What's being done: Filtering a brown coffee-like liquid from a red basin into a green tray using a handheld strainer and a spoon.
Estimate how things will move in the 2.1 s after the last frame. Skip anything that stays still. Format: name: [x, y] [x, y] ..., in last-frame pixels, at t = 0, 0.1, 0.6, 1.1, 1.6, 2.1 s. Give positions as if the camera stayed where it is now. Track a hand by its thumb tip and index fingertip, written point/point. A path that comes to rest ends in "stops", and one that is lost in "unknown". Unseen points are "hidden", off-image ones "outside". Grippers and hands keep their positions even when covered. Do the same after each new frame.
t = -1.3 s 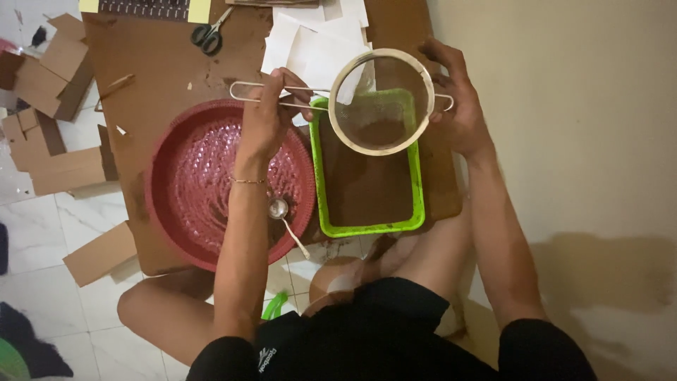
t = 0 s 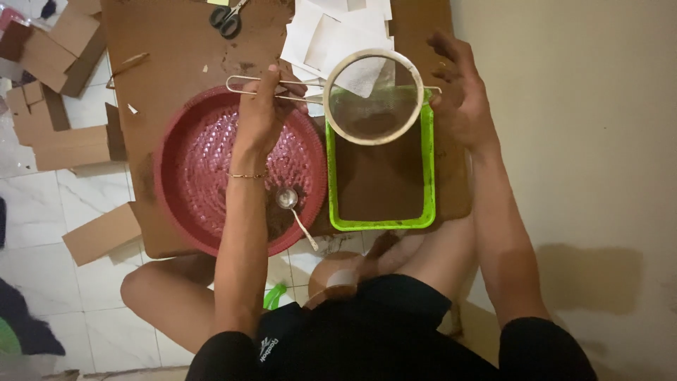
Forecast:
round mesh strainer with wire handle: [373, 96] [371, 86] [367, 96] [358, 91] [359, 87] [360, 97]
left hand: [276, 66]/[293, 81] [275, 65]/[293, 79] [267, 69]/[284, 84] [257, 69]/[273, 80] [258, 67]/[277, 79] [256, 71]/[269, 83]
right hand: [425, 96]/[434, 35] [420, 108]/[431, 36] [416, 98]/[428, 37] [407, 112]/[417, 37] [394, 124]/[410, 43] [405, 106]/[414, 38]

